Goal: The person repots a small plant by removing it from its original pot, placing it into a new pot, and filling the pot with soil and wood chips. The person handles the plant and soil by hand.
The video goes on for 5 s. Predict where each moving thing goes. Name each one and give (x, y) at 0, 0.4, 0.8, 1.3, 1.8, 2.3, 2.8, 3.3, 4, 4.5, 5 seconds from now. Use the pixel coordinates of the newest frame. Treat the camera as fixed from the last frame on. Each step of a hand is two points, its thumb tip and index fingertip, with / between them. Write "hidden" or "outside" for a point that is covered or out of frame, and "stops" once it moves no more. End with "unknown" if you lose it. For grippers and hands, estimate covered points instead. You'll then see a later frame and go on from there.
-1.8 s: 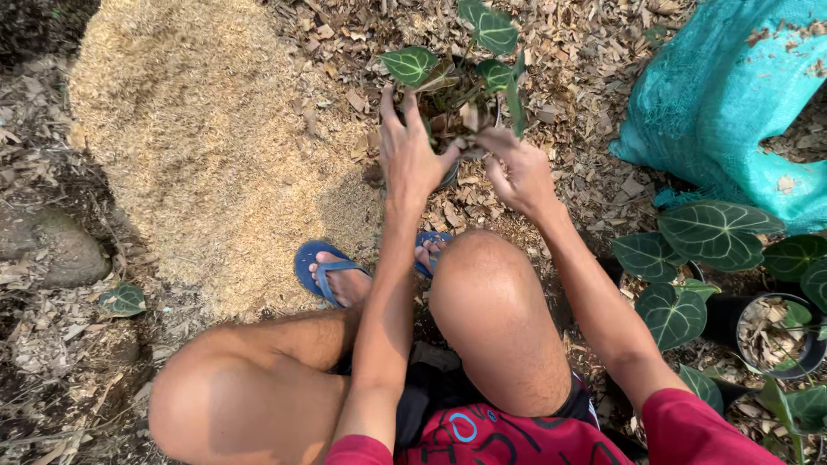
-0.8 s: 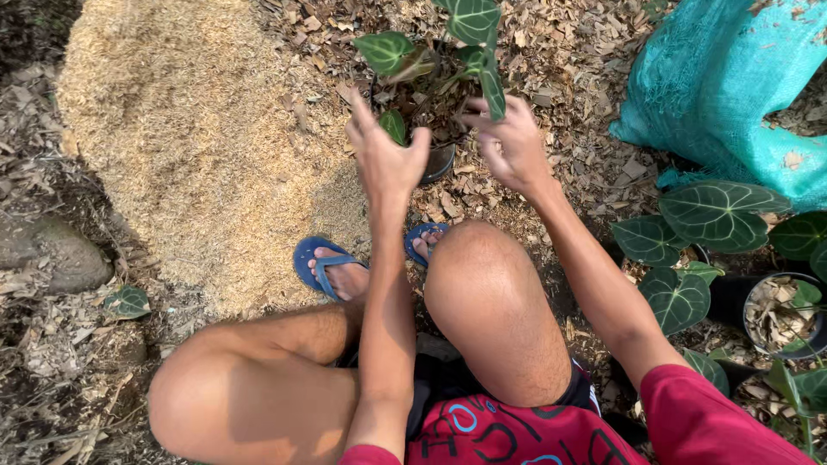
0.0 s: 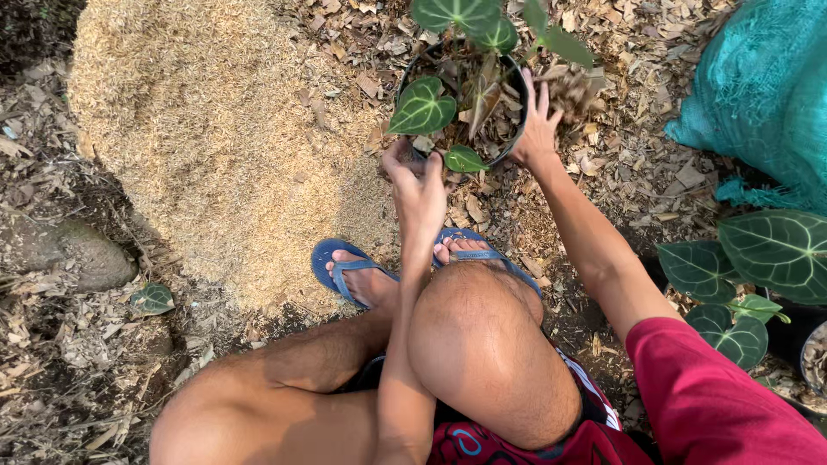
black pot with veined-leaf plant: (460, 106) (453, 100) (460, 99) (449, 101) (446, 99) (445, 96) (447, 100) (445, 95) (450, 105) (456, 96) (465, 104)
handful of dry leaves and wood chips: hidden (526, 110) (533, 119) (552, 102) (488, 118) (477, 100) hidden hidden hidden hidden hidden
left hand: (434, 157)/(400, 140) (449, 169)/(434, 135) (448, 134)/(443, 118) (443, 103)/(442, 96) (430, 96)/(432, 88) (449, 123)/(374, 102) (437, 140)/(422, 135) (463, 142)/(381, 123) (389, 92)/(402, 59) (422, 63)/(417, 51) (418, 93)/(422, 71)
right hand: (523, 138)/(522, 84) (502, 153)/(499, 124) (505, 163)/(501, 136) (550, 108)/(546, 107) (495, 142)/(509, 73) (516, 132)/(503, 101) (507, 145)/(483, 121) (527, 100)/(511, 75) (494, 69)/(487, 47) (491, 55)/(479, 59) (521, 88)/(516, 92)

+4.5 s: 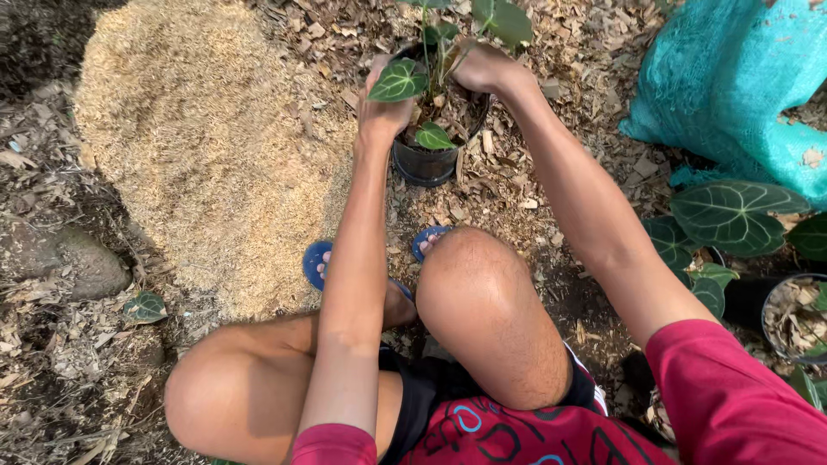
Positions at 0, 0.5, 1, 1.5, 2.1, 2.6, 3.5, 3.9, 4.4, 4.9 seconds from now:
black pot with veined-leaf plant: (435, 106) (444, 115) (453, 111) (451, 96) (432, 96) (444, 109) (433, 115) stops
handful of dry leaves and wood chips: hidden hidden hidden hidden (533, 104) (504, 108) (469, 124) hidden hidden hidden
left hand: (404, 76)/(398, 66) (401, 102)/(404, 82) (406, 79)/(412, 65) (393, 85)/(395, 86) (418, 126)/(376, 123) (452, 134)/(418, 138) (432, 134)/(426, 131) (414, 122)/(410, 123) (400, 116)/(391, 115) (393, 114)/(393, 102)
right hand: (465, 68)/(455, 74) (495, 102)/(491, 106) (449, 93)/(457, 95) (493, 82)/(494, 66) (529, 87)/(528, 94) (496, 86)/(491, 86) (481, 133)/(474, 122) (467, 157)/(454, 135) (488, 133)/(488, 127) (452, 168)/(442, 137)

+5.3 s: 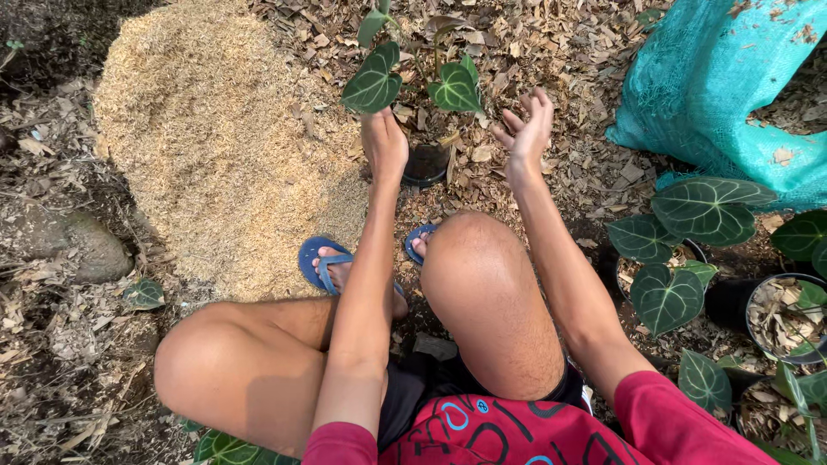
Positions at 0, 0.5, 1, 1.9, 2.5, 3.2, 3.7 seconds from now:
handful of dry leaves and wood chips: hidden hidden hidden (491, 149) (533, 149) (523, 123) (475, 104)
left hand: (385, 111)/(389, 103) (381, 91)/(391, 108) (378, 108)/(376, 99) (443, 139)/(433, 127) (462, 127)/(467, 122) (436, 88)/(453, 73) (438, 96)/(449, 77)
right hand: (531, 101)/(519, 93) (488, 38)/(457, 62) outside/(451, 22) (495, 155)/(484, 132) (541, 128)/(530, 124) (532, 114)/(529, 96) (462, 151)/(490, 85)

